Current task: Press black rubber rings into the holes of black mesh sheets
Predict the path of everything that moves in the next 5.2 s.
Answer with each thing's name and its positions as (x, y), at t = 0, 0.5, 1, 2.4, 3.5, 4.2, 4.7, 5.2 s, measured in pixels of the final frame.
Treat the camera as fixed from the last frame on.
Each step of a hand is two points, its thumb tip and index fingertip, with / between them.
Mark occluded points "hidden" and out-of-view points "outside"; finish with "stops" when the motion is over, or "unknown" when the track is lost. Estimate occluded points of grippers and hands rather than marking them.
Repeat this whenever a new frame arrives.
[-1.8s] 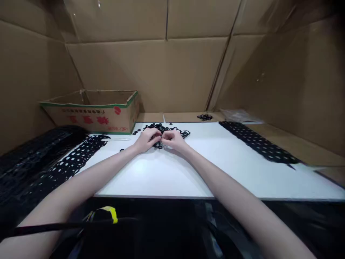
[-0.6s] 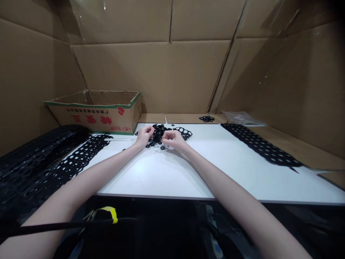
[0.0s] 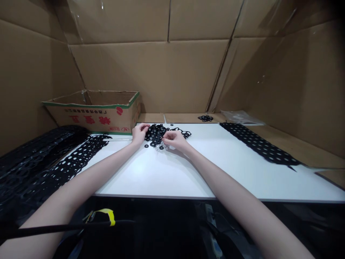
black mesh sheet with large empty holes: (183, 134) (183, 134) (182, 133) (176, 132) (178, 131) (156, 113) (140, 100) (122, 97)
left hand: (149, 125)/(148, 124) (150, 125)/(149, 123) (142, 126)/(144, 124) (152, 140)/(153, 147) (172, 131)/(171, 123) unknown
right hand: (162, 141)/(164, 142) (162, 140)/(164, 141) (163, 137)/(165, 139) (178, 118)/(177, 120) (183, 116)/(181, 115) (181, 117)/(172, 111) (153, 155)/(159, 142) (190, 156)/(200, 143)

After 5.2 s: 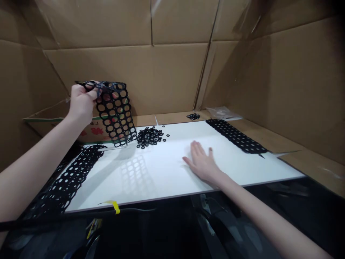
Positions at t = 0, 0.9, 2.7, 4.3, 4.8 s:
black mesh sheet with large empty holes: (115, 112) (97, 99) (102, 110) (103, 106) (84, 116)
left hand: (105, 87)/(101, 89) (87, 74)/(82, 77) (89, 89)/(85, 86) (91, 88)/(88, 85) (73, 91)/(79, 92)
right hand: (184, 157)/(191, 144) (138, 167)/(142, 154) unknown

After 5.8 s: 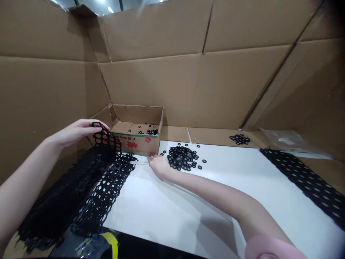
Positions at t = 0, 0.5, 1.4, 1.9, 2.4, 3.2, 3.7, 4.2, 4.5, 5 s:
black mesh sheet with large empty holes: (107, 144) (113, 135) (99, 164) (106, 188) (107, 191) (120, 174) stops
black mesh sheet filled with rubber rings: (307, 181) (307, 181) (307, 181) (307, 181) (307, 181) (307, 181) (307, 181) (311, 178) (313, 180) (319, 183)
white pen-shaped tool: (142, 163) (150, 171) hidden hidden hidden (156, 174) (160, 175) stops
left hand: (102, 129)/(107, 130) (105, 118)/(107, 118) (87, 153)/(90, 159) (80, 206)/(87, 212) (80, 218)/(90, 215) (148, 181)/(150, 180) (159, 175)/(160, 172) stops
right hand: (149, 169)/(148, 162) (160, 177)/(159, 177) (130, 167)/(125, 155) (129, 169)/(123, 161) (126, 163)/(126, 158) (173, 171)/(166, 166) (269, 168)/(267, 162) (307, 185)/(313, 181) (313, 189)/(317, 182) (332, 195)/(318, 193)

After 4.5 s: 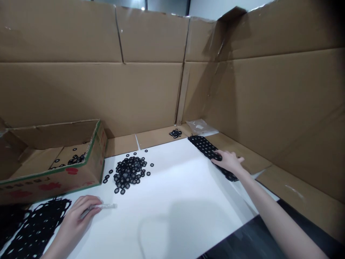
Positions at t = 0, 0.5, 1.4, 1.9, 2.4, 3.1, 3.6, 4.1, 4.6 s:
black mesh sheet filled with rubber rings: (212, 153) (217, 156) hidden hidden hidden outside outside (144, 255) outside
white pen-shaped tool: (102, 206) (101, 207) (138, 186) (117, 192) (102, 196) (96, 198) (92, 209) outside outside
left hand: (102, 208)/(100, 205) (100, 210)/(99, 206) (143, 213)/(152, 179) (135, 215)/(143, 201) (119, 213)/(128, 201) (113, 222)/(120, 212) (115, 216)/(119, 214) outside outside/(121, 253)
right hand: (214, 158)/(215, 153) (220, 159)/(216, 160) (203, 177)/(206, 173) (188, 179)/(191, 171) (180, 186)/(181, 175) (175, 187)/(175, 178) (174, 182)/(178, 178) (176, 247)/(178, 243) (151, 228)/(147, 215)

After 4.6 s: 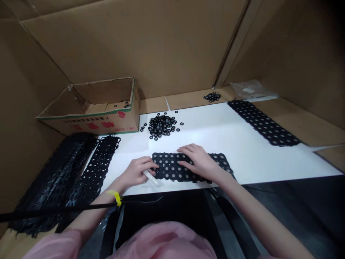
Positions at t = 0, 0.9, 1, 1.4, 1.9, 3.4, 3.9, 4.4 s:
black mesh sheet filled with rubber rings: (189, 168) (192, 162) (189, 160) (170, 156) (171, 151) (165, 156) (168, 157) (170, 157)
white pen-shaped tool: (151, 178) (147, 158) (145, 155) (135, 146) (133, 137) (132, 137) (135, 137) (138, 136)
left hand: (153, 171)/(158, 169) (160, 165)/(159, 153) (160, 161)/(157, 149) (157, 150)/(151, 138) (158, 146)/(151, 137) (155, 145)/(149, 137) (157, 145)/(151, 138) (160, 146)/(154, 138)
right hand: (181, 161)/(178, 154) (171, 154)/(172, 151) (172, 152)/(172, 148) (165, 163)/(166, 151) (163, 159)/(167, 155) unknown

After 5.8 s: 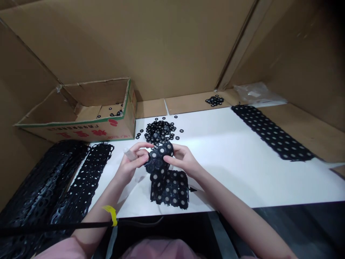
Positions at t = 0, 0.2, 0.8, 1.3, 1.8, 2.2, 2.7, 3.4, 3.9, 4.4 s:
white pen-shaped tool: (132, 155) (134, 160) (127, 157) (122, 163) (134, 171) (140, 174) (144, 176) (116, 153) (150, 172) (149, 168)
left hand: (149, 156)/(152, 147) (153, 164)/(154, 147) (139, 150)/(144, 144) (127, 149)/(144, 158) (146, 159)/(153, 165) (153, 163)/(157, 169) (158, 165)/(158, 170) (117, 141)/(133, 151) (156, 162)/(159, 156) (155, 159)/(159, 158)
right hand: (164, 158)/(162, 155) (165, 156)/(163, 153) (160, 170)/(157, 163) (158, 163)/(160, 148) (159, 163)/(163, 140) (161, 164)/(162, 142) (164, 163)/(159, 143) (164, 161)/(162, 142) (159, 161)/(162, 140) (161, 162)/(161, 141)

